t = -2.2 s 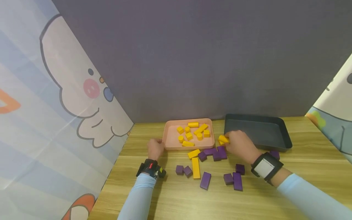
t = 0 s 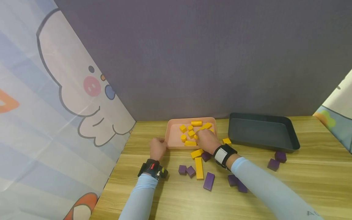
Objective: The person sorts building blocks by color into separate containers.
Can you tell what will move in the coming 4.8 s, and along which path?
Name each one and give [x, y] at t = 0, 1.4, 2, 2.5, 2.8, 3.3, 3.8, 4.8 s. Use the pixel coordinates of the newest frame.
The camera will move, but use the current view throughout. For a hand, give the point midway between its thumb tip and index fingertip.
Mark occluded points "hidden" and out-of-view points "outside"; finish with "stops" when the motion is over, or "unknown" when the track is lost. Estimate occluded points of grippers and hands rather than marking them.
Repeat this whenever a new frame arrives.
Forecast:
yellow cube: [227, 141] hidden hidden hidden hidden [236, 153] [230, 142] [210, 137]
right hand: [197, 142] [229, 146] [231, 148] [237, 154] [239, 156] [238, 159] [229, 146] [209, 140]

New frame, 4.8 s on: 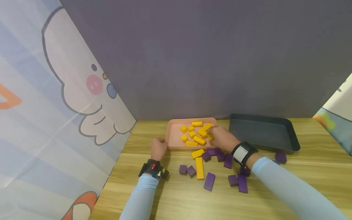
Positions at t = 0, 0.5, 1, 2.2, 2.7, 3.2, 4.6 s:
long flat yellow block: [200, 168] [200, 168] [200, 168] [200, 168] [200, 174] [199, 172] [189, 162]
right hand: [210, 140] [211, 141] [213, 141] [200, 167] [198, 173] [200, 180] [193, 167]

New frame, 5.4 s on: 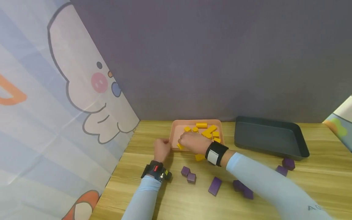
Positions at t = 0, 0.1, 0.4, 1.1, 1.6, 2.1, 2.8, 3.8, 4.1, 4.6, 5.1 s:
right hand: [185, 148] [183, 147] [182, 145] [180, 148] [182, 148] [191, 143] [193, 171] [198, 169] [198, 168] [200, 171] [200, 172]

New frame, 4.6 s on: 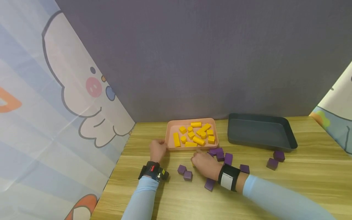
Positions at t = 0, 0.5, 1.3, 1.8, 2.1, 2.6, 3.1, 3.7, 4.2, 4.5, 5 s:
short yellow rectangular block: hidden hidden [190, 154] hidden hidden hidden [191, 127] [190, 128] [190, 129] [191, 129] [194, 129]
right hand: [197, 168] [197, 169] [194, 159] [201, 134] [202, 129] [199, 128] [196, 131] [193, 133] [194, 134] [195, 131] [202, 129]

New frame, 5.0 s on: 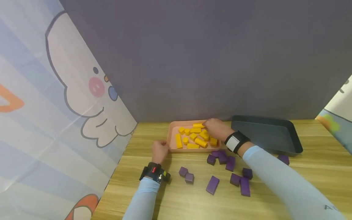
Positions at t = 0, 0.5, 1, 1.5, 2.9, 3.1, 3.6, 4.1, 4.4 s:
purple cube: [183, 172] [183, 172] [183, 172] [183, 172] [184, 171] [183, 170] [183, 165] [215, 134] [234, 127]
left hand: [167, 146] [165, 145] [170, 147] [188, 163] [185, 177] [185, 176] [186, 171] [220, 138] [239, 128]
right hand: [204, 130] [227, 139] [253, 146] [278, 140] [302, 140] [302, 143] [299, 144] [299, 142] [298, 139]

